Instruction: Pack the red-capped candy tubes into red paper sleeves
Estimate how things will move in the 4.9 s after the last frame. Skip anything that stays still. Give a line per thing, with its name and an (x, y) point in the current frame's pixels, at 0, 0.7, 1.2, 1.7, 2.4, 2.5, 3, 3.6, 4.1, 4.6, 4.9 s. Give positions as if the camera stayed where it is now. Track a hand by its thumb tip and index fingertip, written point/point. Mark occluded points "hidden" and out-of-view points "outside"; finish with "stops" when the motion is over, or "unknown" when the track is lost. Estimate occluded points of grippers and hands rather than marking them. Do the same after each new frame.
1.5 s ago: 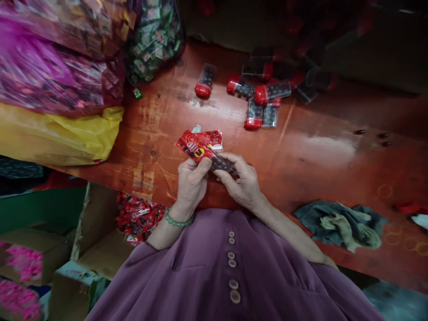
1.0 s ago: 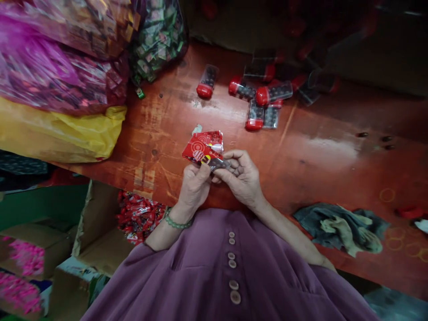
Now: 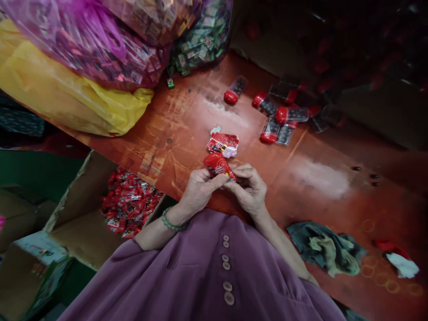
red-capped candy tube: (292, 115) (292, 115) (292, 115) (294, 114) (282, 149) (281, 157) (275, 185) (263, 189) (258, 184) (259, 179) (253, 178)
red printed sleeve: hidden hidden hidden hidden (230, 139) (229, 140) (240, 159) (246, 180) (247, 179) (245, 168) (236, 165)
left hand: (227, 175)/(230, 175) (124, 202)/(114, 199) (226, 156)/(234, 144) (230, 150)/(228, 151) (224, 144)/(226, 148) (226, 145)/(227, 148) (238, 165)/(241, 165) (241, 183)/(248, 184) (239, 182)/(252, 180) (244, 190)/(245, 161) (250, 174)/(247, 182)
right hand: (222, 185)/(229, 175) (227, 162)/(227, 151) (229, 155)/(222, 153) (288, 122)/(284, 108) (294, 140)/(288, 130) (295, 146)/(285, 139) (277, 176)/(268, 165) (261, 180)/(251, 174) (255, 175)/(252, 166) (262, 172)/(256, 167) (254, 173)/(251, 165)

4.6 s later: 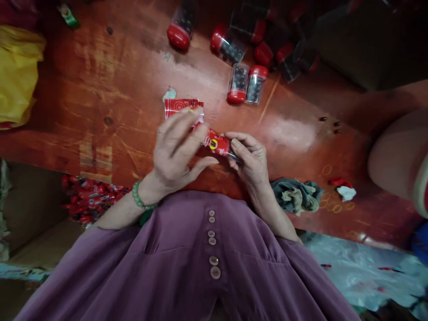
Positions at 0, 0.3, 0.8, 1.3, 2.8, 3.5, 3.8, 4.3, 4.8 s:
red-capped candy tube: (229, 150) (221, 150) (217, 145) (214, 141) (227, 133) (236, 130) (233, 133) (214, 156) hidden
red printed sleeve: (211, 140) (198, 138) (192, 130) (187, 124) (200, 114) (216, 112) (217, 124) (203, 147) hidden
left hand: (214, 166)/(207, 131) (214, 147)/(214, 156) (208, 135)/(209, 140) (210, 130)/(212, 133) (223, 119)/(223, 116) (228, 126)/(220, 131) (229, 133)/(224, 139) (215, 161)/(214, 157) (91, 220)/(65, 206)
right hand: (231, 140)/(224, 136) (221, 143)/(217, 135) (215, 153)/(214, 139) (212, 151)/(213, 133) (217, 143)/(220, 127) (224, 139)/(225, 124) (222, 145)/(228, 132) (206, 178)/(218, 156) (196, 131)/(189, 116)

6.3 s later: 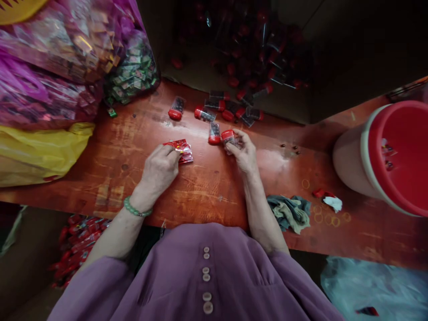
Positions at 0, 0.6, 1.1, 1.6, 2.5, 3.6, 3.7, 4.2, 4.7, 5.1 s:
red-capped candy tube: (232, 138) (221, 183) (219, 186) (217, 183) (213, 178) (206, 172) (206, 172) (205, 169) (206, 168) (205, 172)
red printed sleeve: (175, 146) (198, 175) (200, 181) (203, 183) (195, 174) (188, 160) (188, 157) (189, 153) (191, 150) (186, 156)
left hand: (178, 154)/(179, 158) (194, 177)/(196, 176) (193, 184)/(198, 182) (201, 192)/(202, 177) (201, 189)/(186, 159) (198, 165)/(196, 166) (198, 163)/(196, 165) (193, 160)/(196, 166) (196, 160)/(197, 165) (200, 161)/(202, 161)
right hand: (225, 144)/(229, 130) (222, 179)/(214, 171) (219, 180)/(209, 172) (214, 178)/(206, 176) (210, 174)/(205, 169) (202, 178)/(200, 164) (201, 178)/(199, 163) (200, 178)/(201, 158) (202, 171)/(203, 159) (199, 176)/(200, 167)

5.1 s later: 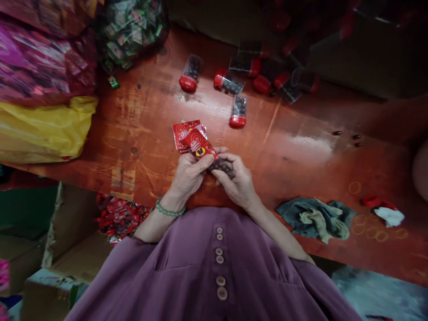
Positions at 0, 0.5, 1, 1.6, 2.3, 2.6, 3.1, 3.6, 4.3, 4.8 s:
red-capped candy tube: (222, 166) (221, 162) (226, 159) (226, 158) (228, 158) (229, 156) (227, 166) (231, 163) stops
red printed sleeve: (199, 145) (200, 144) (209, 139) (211, 138) (212, 138) (212, 138) (211, 139) (214, 138) (207, 136) (211, 140)
left hand: (216, 155)/(219, 153) (220, 153)/(218, 147) (220, 156)/(223, 154) (214, 149)/(215, 156) (224, 150)/(224, 148) (229, 151)/(227, 152) (220, 155)/(228, 145) (221, 149)/(220, 149) (217, 141)/(217, 143) (218, 142)/(220, 146)
right hand: (214, 170)/(216, 158) (211, 170)/(213, 160) (216, 163)/(219, 162) (219, 161)/(218, 163) (219, 165)/(219, 160) (221, 161)/(222, 155) (235, 159)/(219, 173) (224, 170)/(228, 148) (225, 169)/(223, 145) (225, 170)/(225, 144)

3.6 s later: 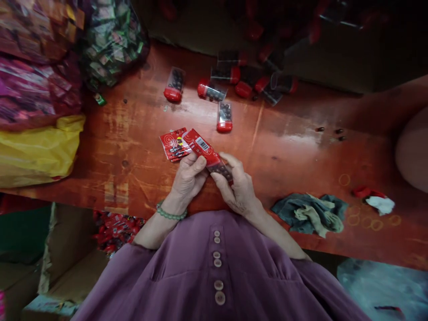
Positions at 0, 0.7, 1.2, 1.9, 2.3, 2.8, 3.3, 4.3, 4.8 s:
red-capped candy tube: (220, 169) (216, 166) (219, 168) (223, 165) (221, 161) (217, 159) (216, 163) (216, 170) (219, 176)
red printed sleeve: (201, 146) (194, 144) (199, 147) (202, 146) (206, 144) (198, 142) (195, 146) (205, 160) (214, 173)
left hand: (207, 157)/(208, 156) (204, 148)/(205, 149) (204, 149)/(208, 153) (210, 151)/(214, 158) (214, 150)/(218, 157) (207, 151)/(210, 152) (212, 154)/(213, 152) (219, 179)/(215, 167) (231, 188)/(229, 175)
right hand: (214, 176)/(215, 154) (215, 174)/(211, 151) (216, 176)/(213, 150) (219, 170)/(213, 149) (221, 165)/(217, 146) (212, 164)/(212, 143) (211, 172)/(212, 158) (210, 182)/(208, 177) (225, 196)/(221, 183)

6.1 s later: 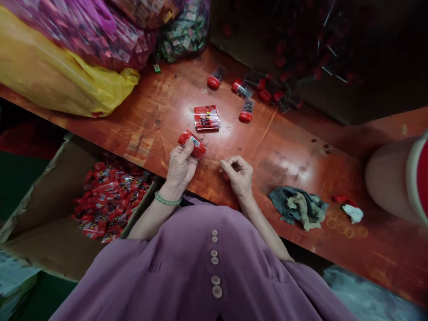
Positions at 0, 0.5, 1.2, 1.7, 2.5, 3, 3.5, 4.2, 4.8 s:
red-capped candy tube: (193, 144) (181, 146) (166, 152) hidden hidden hidden hidden hidden hidden
red printed sleeve: (192, 144) (181, 146) (165, 151) hidden hidden hidden hidden hidden hidden
red-capped candy tube: (247, 111) (247, 111) (247, 111) (247, 111) (247, 111) (247, 111) (245, 111) (238, 112) (247, 111)
left hand: (197, 140)/(200, 140) (182, 137)/(187, 140) (166, 143)/(171, 145) unknown
right hand: (219, 159)/(224, 166) (193, 161)/(200, 162) (179, 166)/(174, 169) (276, 179)/(273, 175) (307, 197)/(307, 201) (279, 138)/(281, 143) (250, 113)/(240, 107) (241, 108)/(237, 107) (254, 101)/(246, 97)

